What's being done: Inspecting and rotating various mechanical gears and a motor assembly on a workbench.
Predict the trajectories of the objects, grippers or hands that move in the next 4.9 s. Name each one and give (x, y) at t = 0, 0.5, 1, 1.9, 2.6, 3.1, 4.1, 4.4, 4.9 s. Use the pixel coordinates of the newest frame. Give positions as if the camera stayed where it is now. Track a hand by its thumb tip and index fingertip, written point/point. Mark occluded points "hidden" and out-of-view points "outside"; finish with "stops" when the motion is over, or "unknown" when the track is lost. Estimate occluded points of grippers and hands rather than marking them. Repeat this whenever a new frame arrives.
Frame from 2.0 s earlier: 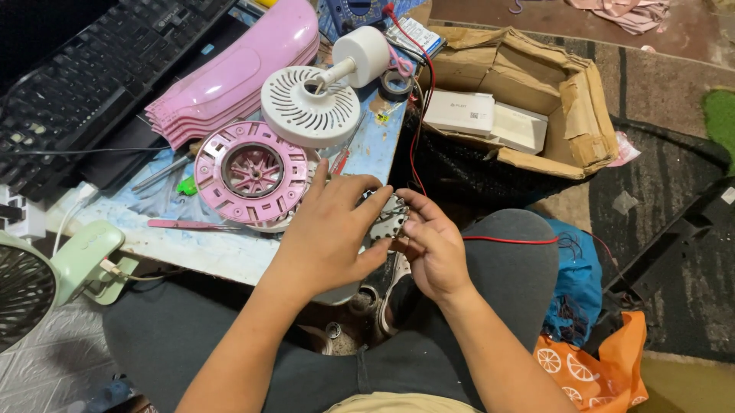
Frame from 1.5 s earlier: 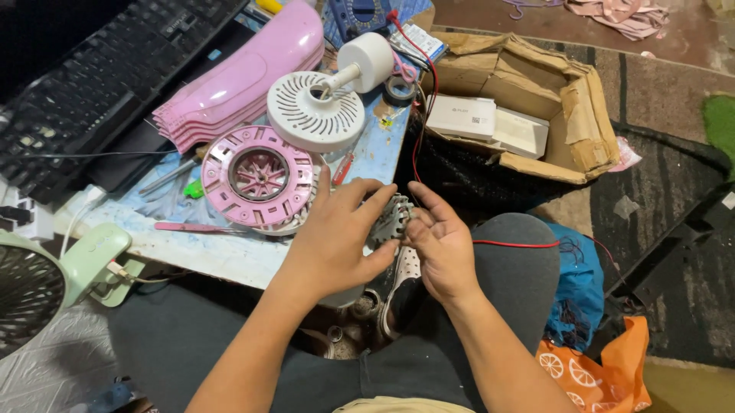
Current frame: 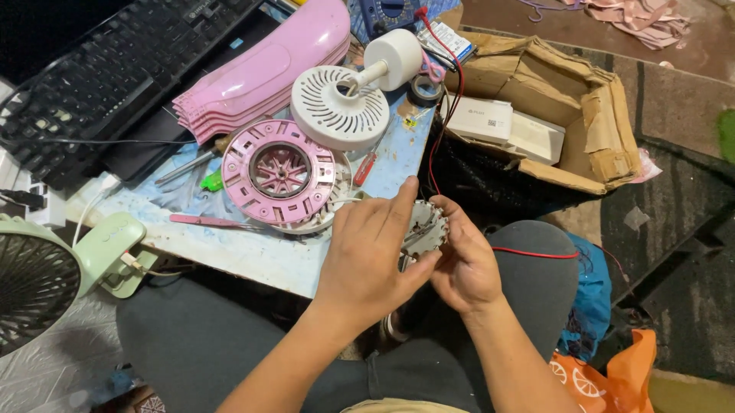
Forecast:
toothed metal plate with large round hole: (438, 227) (437, 228) (438, 229) (437, 230) (438, 229) (440, 230) (435, 231) (431, 228) (408, 227)
toothed metal plate with small notched hole: (423, 231) (421, 233) (422, 234) (421, 236) (423, 237) (426, 237) (418, 241) (407, 239) (381, 244)
left hand: (436, 252)/(413, 179) (431, 254)/(404, 180) (437, 256)/(405, 185) (432, 257)/(407, 191) (433, 256)/(412, 193) (435, 257)/(416, 197) (429, 259)/(409, 200) (423, 261)/(401, 198) (397, 268)/(379, 208)
right hand: (452, 222)/(433, 198) (454, 226)/(439, 201) (457, 229)/(438, 203) (455, 231)/(440, 204) (454, 230)/(441, 203) (456, 233)/(440, 205) (452, 237)/(438, 211) (439, 249)/(439, 213) (425, 248)/(425, 217)

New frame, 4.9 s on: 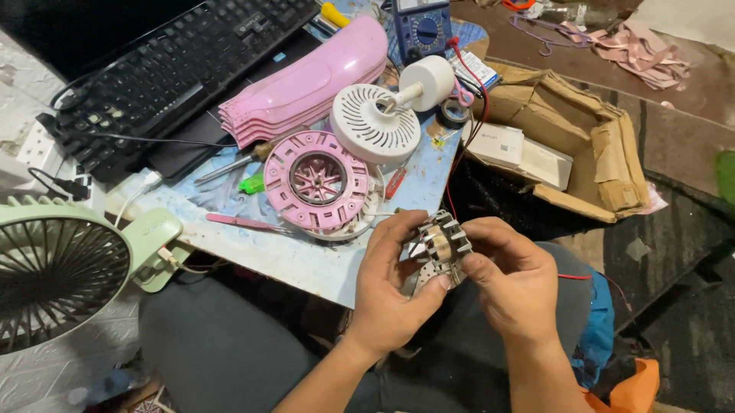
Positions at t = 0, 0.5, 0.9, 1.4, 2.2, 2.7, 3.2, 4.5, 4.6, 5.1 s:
toothed metal plate with large round hole: (456, 237) (456, 210) (433, 176) stops
toothed metal plate with small notched hole: (428, 252) (377, 254) (384, 251) (393, 247) (412, 255) (417, 258) (425, 260) (435, 266) (437, 268) (441, 270)
black motor coil spool with tan tape: (440, 244) (396, 247) (402, 241) (412, 239) (429, 253) (434, 256) (443, 255) (449, 252) stops
left hand: (443, 276)/(428, 219) (389, 281)/(382, 217) (391, 273)/(388, 214) (402, 271)/(395, 210) (418, 279)/(421, 220) (425, 284)/(428, 226) (431, 286)/(417, 238) (418, 261)/(433, 238) (418, 262)/(434, 239) (421, 260)/(435, 247)
right hand: (468, 259)/(467, 231) (490, 213)/(481, 192) (458, 171)/(454, 162) (457, 205)/(451, 184) (438, 277)/(435, 246) (446, 281)/(443, 255) (460, 281)/(455, 255) (465, 271)/(460, 249) (470, 271)/(460, 249) (476, 274)/(463, 251)

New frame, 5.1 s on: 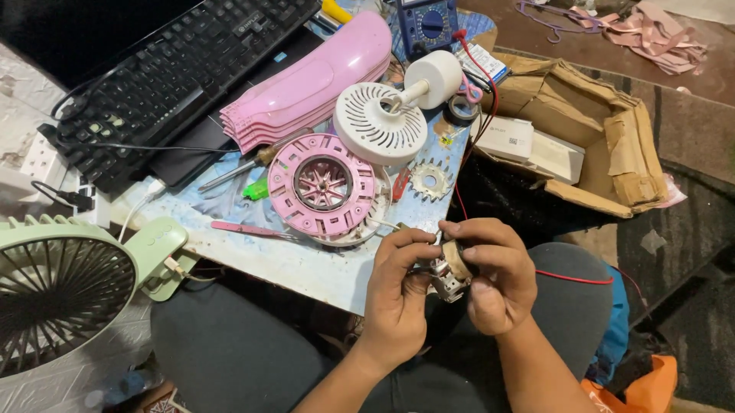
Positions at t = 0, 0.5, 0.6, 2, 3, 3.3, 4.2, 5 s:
toothed metal plate with small notched hole: (444, 276) (448, 275) (448, 273) (434, 276) (430, 268) (435, 264) (435, 256) (428, 257)
black motor coil spool with tan tape: (456, 260) (458, 258) (458, 257) (449, 254) (443, 248) (450, 243) (449, 226) (445, 217)
left hand: (423, 266)/(437, 252) (419, 268)/(435, 252) (416, 268)/(434, 256) (405, 255)/(417, 249) (456, 299)/(425, 249) (448, 295)/(427, 241) (436, 281)/(426, 220) (415, 276)/(429, 227)
right hand: (481, 280)/(467, 256) (486, 271)/(460, 253) (484, 268)/(458, 248) (474, 273)/(460, 247) (465, 268)/(455, 242) (474, 265)/(468, 241) (464, 242)/(470, 237) (461, 223)/(468, 224)

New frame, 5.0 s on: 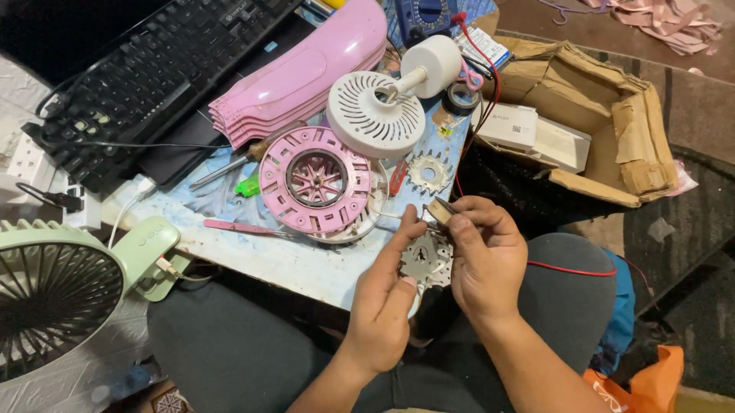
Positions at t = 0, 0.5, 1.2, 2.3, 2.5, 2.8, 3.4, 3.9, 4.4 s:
toothed metal plate with small notched hole: (424, 257) (398, 263) (375, 256) (387, 258) (384, 251) (372, 253) (359, 266) (367, 280) (378, 307)
black motor coil spool with tan tape: (442, 213) (433, 215) (431, 225) (430, 226) (424, 234) (421, 221) (425, 219) (415, 227) (407, 234)
left hand: (410, 277)/(424, 225) (391, 296)/(404, 250) (361, 273)/(366, 219) (408, 279)/(395, 254) (402, 279)/(385, 249) (381, 289)/(340, 224) (349, 284)/(357, 226) (357, 299)/(373, 237) (367, 333)/(382, 260)
right hand: (459, 219)/(467, 220) (450, 220)/(457, 223) (452, 213)/(445, 211) (455, 218)/(441, 206) (445, 229)/(439, 207) (446, 225)/(443, 201) (446, 226)/(441, 193) (438, 243)/(435, 200) (424, 250)/(436, 223)

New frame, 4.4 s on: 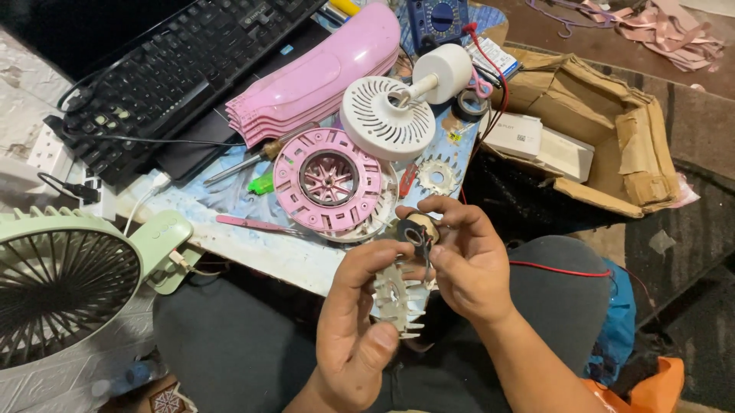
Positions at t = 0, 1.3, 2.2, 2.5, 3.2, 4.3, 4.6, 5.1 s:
toothed metal plate with small notched hole: (394, 299) (390, 263) (388, 256) (381, 255) (382, 257) (395, 249) (401, 258) (387, 273)
black motor coil spool with tan tape: (417, 234) (420, 229) (427, 234) (428, 234) (437, 229) (430, 233) (428, 238) (430, 241)
left hand: (384, 323)/(397, 256) (386, 280)/(381, 226) (379, 275)/(380, 222) (365, 271)/(375, 217) (358, 274)/(372, 217) (402, 274)/(382, 219) (415, 272)/(391, 225) (410, 247)/(412, 248)
right hand: (433, 250)/(445, 225) (442, 237)/(438, 220) (447, 254)/(449, 215) (448, 255)/(450, 213) (460, 242)/(448, 206) (456, 251)/(444, 210) (449, 257)/(451, 221) (454, 254)/(443, 219)

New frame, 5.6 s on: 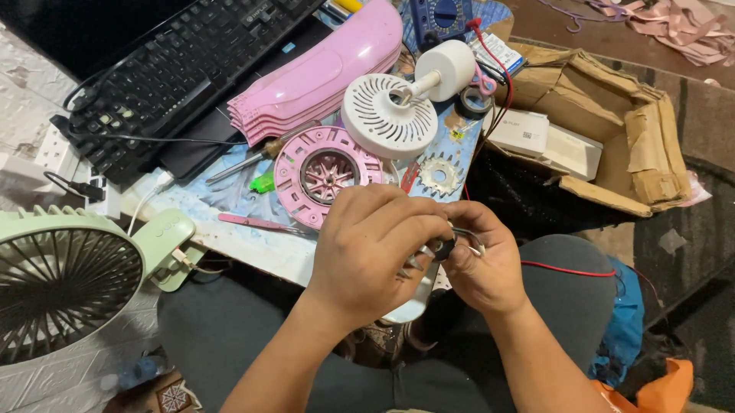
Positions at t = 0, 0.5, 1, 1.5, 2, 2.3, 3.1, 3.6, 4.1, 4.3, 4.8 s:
toothed metal plate with small notched hole: (412, 262) (407, 241) (390, 227) (378, 236) (401, 255) (398, 249) (395, 244) (401, 246) (402, 245) (400, 244) (388, 245)
black motor coil spool with tan tape: (443, 245) (437, 244) (426, 253) (426, 240) (426, 241) (420, 242) (422, 244) (418, 244) (420, 241) (421, 240) (426, 231)
left hand: (424, 244)/(443, 234) (426, 237)/(439, 220) (420, 229)/(423, 219) (375, 238)/(396, 203) (439, 290)/(400, 220) (437, 282)/(393, 219) (407, 277)/(388, 212) (417, 278)/(396, 214) (409, 273)/(400, 214) (405, 268)/(399, 211) (384, 250)/(389, 211)
right hand: (459, 250)/(445, 213) (453, 254)/(444, 219) (446, 256)/(438, 229) (452, 247)/(433, 219) (448, 256)/(447, 223) (439, 264)/(438, 228) (440, 254)/(432, 221) (432, 255)/(430, 223) (435, 252)/(438, 229) (437, 248)/(439, 229) (446, 236)/(440, 221)

